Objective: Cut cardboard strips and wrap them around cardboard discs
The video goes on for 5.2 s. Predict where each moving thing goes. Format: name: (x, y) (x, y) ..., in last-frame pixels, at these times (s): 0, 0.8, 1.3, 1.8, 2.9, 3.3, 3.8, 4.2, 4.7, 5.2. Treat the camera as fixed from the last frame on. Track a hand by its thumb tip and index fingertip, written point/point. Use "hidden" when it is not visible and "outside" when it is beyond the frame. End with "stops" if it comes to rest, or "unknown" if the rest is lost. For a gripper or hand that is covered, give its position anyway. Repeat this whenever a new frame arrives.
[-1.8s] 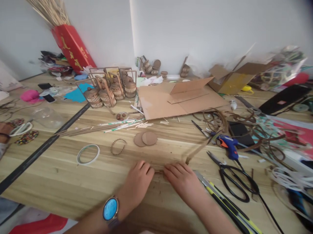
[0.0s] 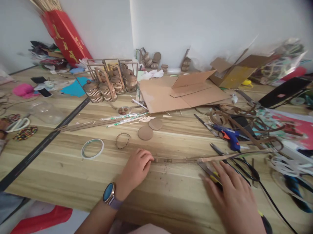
long cardboard strip: (205, 159) (204, 156) (204, 156) (204, 156) (204, 156) (204, 156) (204, 156) (204, 156) (204, 156) (171, 162)
white tape roll: (92, 149) (90, 148) (187, 157) (179, 156) (177, 166) (181, 170) (184, 157) (184, 158) (188, 157) (186, 173)
yellow and black utility knife: (230, 192) (233, 182) (239, 187) stops
left hand: (149, 159)/(154, 162) (91, 153)/(91, 153) (187, 165)/(183, 170) (180, 149)/(178, 156) (169, 155)/(167, 160) (171, 153)/(168, 169) (184, 164)/(185, 169) (172, 164)/(178, 164) (172, 170)/(178, 174) (142, 162)/(147, 162)
right hand: (209, 181)/(212, 164) (219, 176)/(220, 171) (193, 170)/(185, 163) (189, 175)/(189, 163) (203, 164)/(196, 158) (196, 160)/(191, 176) (185, 169)/(180, 160) (183, 171)/(175, 163) (182, 172)/(176, 162) (174, 159)/(178, 166)

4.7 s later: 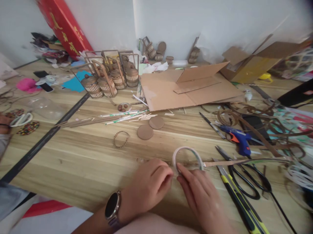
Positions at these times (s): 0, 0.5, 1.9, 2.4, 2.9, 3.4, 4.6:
long cardboard strip: (206, 164) (169, 166) (192, 165) (193, 164) (192, 164) (193, 164) (207, 163)
white tape roll: (188, 163) (185, 180) (159, 171) (159, 171) (159, 171) (158, 171) (179, 173)
left hand: (169, 176)/(175, 180) (139, 163)/(144, 163) (133, 163)/(140, 160) (133, 163)/(139, 162) (134, 163)/(139, 163) (138, 162)/(141, 165) (139, 162)/(139, 169)
right hand: (181, 178)/(174, 168) (172, 164)/(176, 171) (145, 160)/(148, 167) (145, 160)/(148, 166) (146, 159)/(148, 164) (145, 160)/(148, 165) (162, 160)/(164, 167)

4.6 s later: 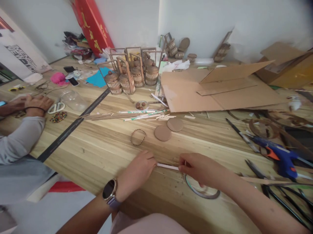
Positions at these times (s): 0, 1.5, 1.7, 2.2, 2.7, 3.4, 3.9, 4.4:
long cardboard strip: (241, 179) (232, 176) (231, 176) (232, 176) (230, 177) (242, 177) (229, 172) (229, 172)
left hand: (155, 164)/(154, 170) (156, 165)/(156, 170) (152, 164)/(152, 167) (174, 183)/(175, 178) (166, 170)/(167, 170) (158, 165)/(159, 172) (151, 165)/(151, 172) (149, 167)/(151, 173)

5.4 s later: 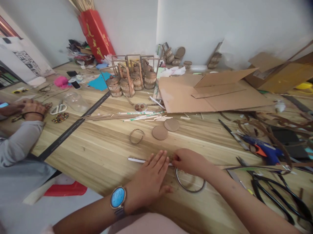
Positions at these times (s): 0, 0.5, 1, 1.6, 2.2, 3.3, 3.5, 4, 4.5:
long cardboard strip: (171, 164) (174, 165) (180, 166) (180, 166) (185, 166) (177, 164) (157, 163) (153, 164) (157, 165)
white tape roll: (190, 177) (193, 179) (206, 181) (206, 181) (206, 183) (195, 177) stops
cardboard disc: (160, 133) (160, 133) (160, 133) (160, 133) (160, 133) (161, 146) (157, 157) (154, 160) (156, 160)
left hand: (171, 190)/(168, 161) (174, 194)/(171, 161) (173, 194)/(171, 162) (173, 195)/(171, 162) (185, 199)/(179, 163) (131, 161)/(136, 158) (132, 161)/(135, 158) (135, 161)/(139, 157) (147, 162)/(151, 154)
right hand: (175, 162)/(176, 167) (179, 162)/(179, 166) (187, 165)/(189, 169) (188, 165)/(190, 172) (188, 161)/(192, 168) (165, 147)/(156, 144) (163, 158)/(153, 157) (160, 160)/(149, 160) (161, 161)/(152, 162)

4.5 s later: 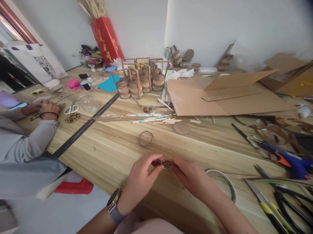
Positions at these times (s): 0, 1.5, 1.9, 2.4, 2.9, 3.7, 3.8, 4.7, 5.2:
long cardboard strip: (169, 169) (196, 172) (198, 172) (193, 169) (187, 169) (184, 170) (186, 172) (191, 174) (191, 174)
white tape roll: (219, 186) (219, 186) (219, 186) (219, 186) (219, 186) (201, 184) (207, 188) (219, 188) (219, 187)
cardboard disc: (168, 164) (183, 166) (185, 166) (188, 168) (157, 154) stops
left hand: (158, 165)/(162, 157) (175, 167)/(181, 167) (176, 170)/(182, 167) (181, 173)/(186, 170) (147, 149)/(149, 137) (177, 176)/(176, 176) (177, 178)/(177, 177) (178, 180)/(185, 174) (178, 179)/(184, 174)
right hand: (173, 165)/(163, 166) (200, 178)/(194, 168) (207, 173)/(202, 173) (199, 169)/(196, 170) (197, 171)/(192, 170) (191, 170)/(193, 172) (191, 166)/(195, 174) (200, 173)/(198, 175) (196, 172)/(196, 172)

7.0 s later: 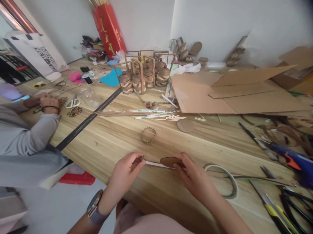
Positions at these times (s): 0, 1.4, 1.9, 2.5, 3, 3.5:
long cardboard strip: (169, 167) (193, 167) (196, 171) (197, 171) (192, 166) (193, 168)
cardboard disc: (170, 162) (188, 165) (185, 166) (182, 165) (178, 162) hidden
left hand: (142, 160)/(144, 158) (185, 170)/(188, 168) (184, 170)/(187, 169) (177, 168)/(184, 171) (177, 167)/(177, 168) (175, 156)/(179, 154)
right hand: (177, 163)/(171, 159) (181, 169)/(178, 174) (196, 172)/(191, 164) (202, 172)/(199, 172) (195, 168)/(192, 168) (197, 169)/(194, 170)

